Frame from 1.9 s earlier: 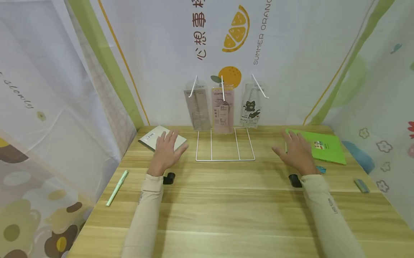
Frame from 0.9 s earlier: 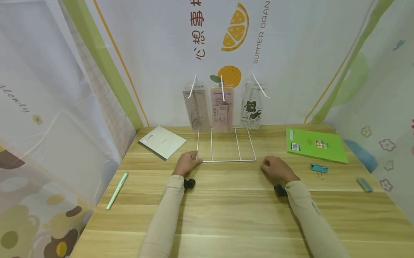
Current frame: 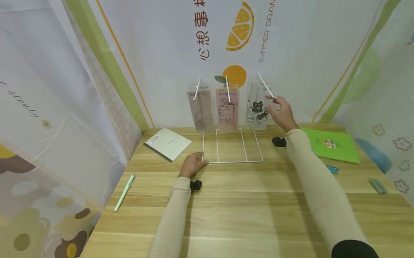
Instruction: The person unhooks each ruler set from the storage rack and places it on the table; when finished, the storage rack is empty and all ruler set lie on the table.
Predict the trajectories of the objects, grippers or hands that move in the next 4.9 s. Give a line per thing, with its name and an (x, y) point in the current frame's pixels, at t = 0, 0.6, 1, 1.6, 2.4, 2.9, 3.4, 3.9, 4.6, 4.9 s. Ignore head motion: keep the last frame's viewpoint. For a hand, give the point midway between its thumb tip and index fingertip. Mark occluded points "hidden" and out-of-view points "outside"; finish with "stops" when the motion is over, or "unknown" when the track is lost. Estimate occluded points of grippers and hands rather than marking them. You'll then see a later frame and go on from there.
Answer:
black cat ruler set: (257, 107) (258, 112) (263, 121) (270, 134) (281, 178) (296, 205) (298, 207) stops
right hand: (267, 100) (267, 100) (272, 107) (280, 119) (283, 156) (296, 184) (294, 186) (284, 137) (264, 96) (261, 94)

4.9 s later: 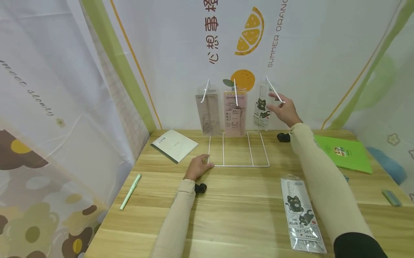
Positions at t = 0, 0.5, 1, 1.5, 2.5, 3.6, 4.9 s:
black cat ruler set: (263, 107) (263, 116) (271, 129) (278, 141) (271, 198) (270, 207) (270, 208)
right hand: (269, 99) (273, 106) (281, 117) (288, 127) (274, 179) (270, 176) (239, 109)

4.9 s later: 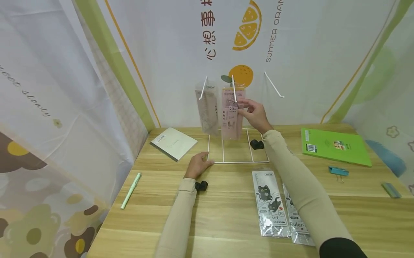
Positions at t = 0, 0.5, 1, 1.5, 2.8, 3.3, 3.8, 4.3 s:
pink ruler set: (232, 115) (233, 121) (234, 134) (235, 136) (242, 199) stops
right hand: (238, 105) (239, 111) (241, 123) (243, 125) (245, 181) (245, 184) (245, 175) (251, 123)

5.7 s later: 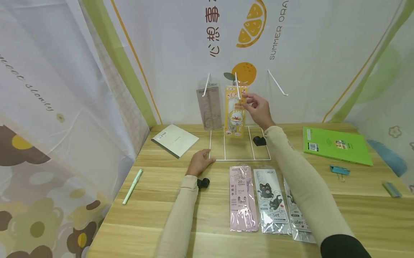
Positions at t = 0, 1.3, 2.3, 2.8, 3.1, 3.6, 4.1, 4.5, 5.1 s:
yellow cartoon ruler set: (235, 112) (240, 134) (219, 194) stops
right hand: (243, 100) (248, 123) (222, 177) (220, 179) (220, 179) (253, 152) (268, 155) stops

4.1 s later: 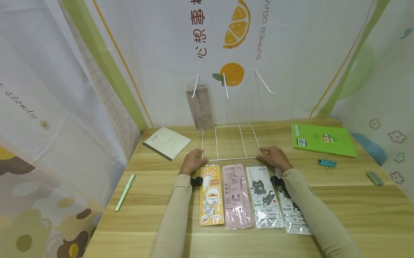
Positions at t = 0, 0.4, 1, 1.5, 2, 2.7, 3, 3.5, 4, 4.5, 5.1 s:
grey-mauve ruler set: (200, 108) (200, 108) (200, 108) (202, 108) (202, 113) (197, 126) (196, 132) (193, 131) (184, 164) (184, 193) (185, 195)
left hand: (205, 156) (205, 156) (191, 114) (194, 105) (197, 105) (192, 116) (190, 122) (187, 122) (179, 151) (181, 177) (184, 182)

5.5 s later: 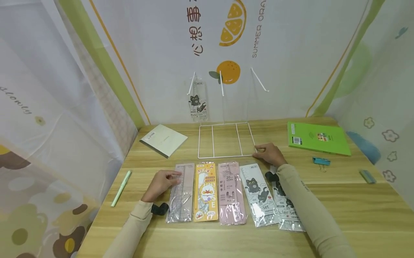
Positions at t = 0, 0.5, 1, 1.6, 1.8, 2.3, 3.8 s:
black cat ruler set: (197, 102) (197, 102) (197, 102) (202, 96) (203, 99) (202, 108) (176, 179)
left hand: (179, 177) (184, 132) (188, 100) (193, 95) (191, 95) (186, 102) (169, 154)

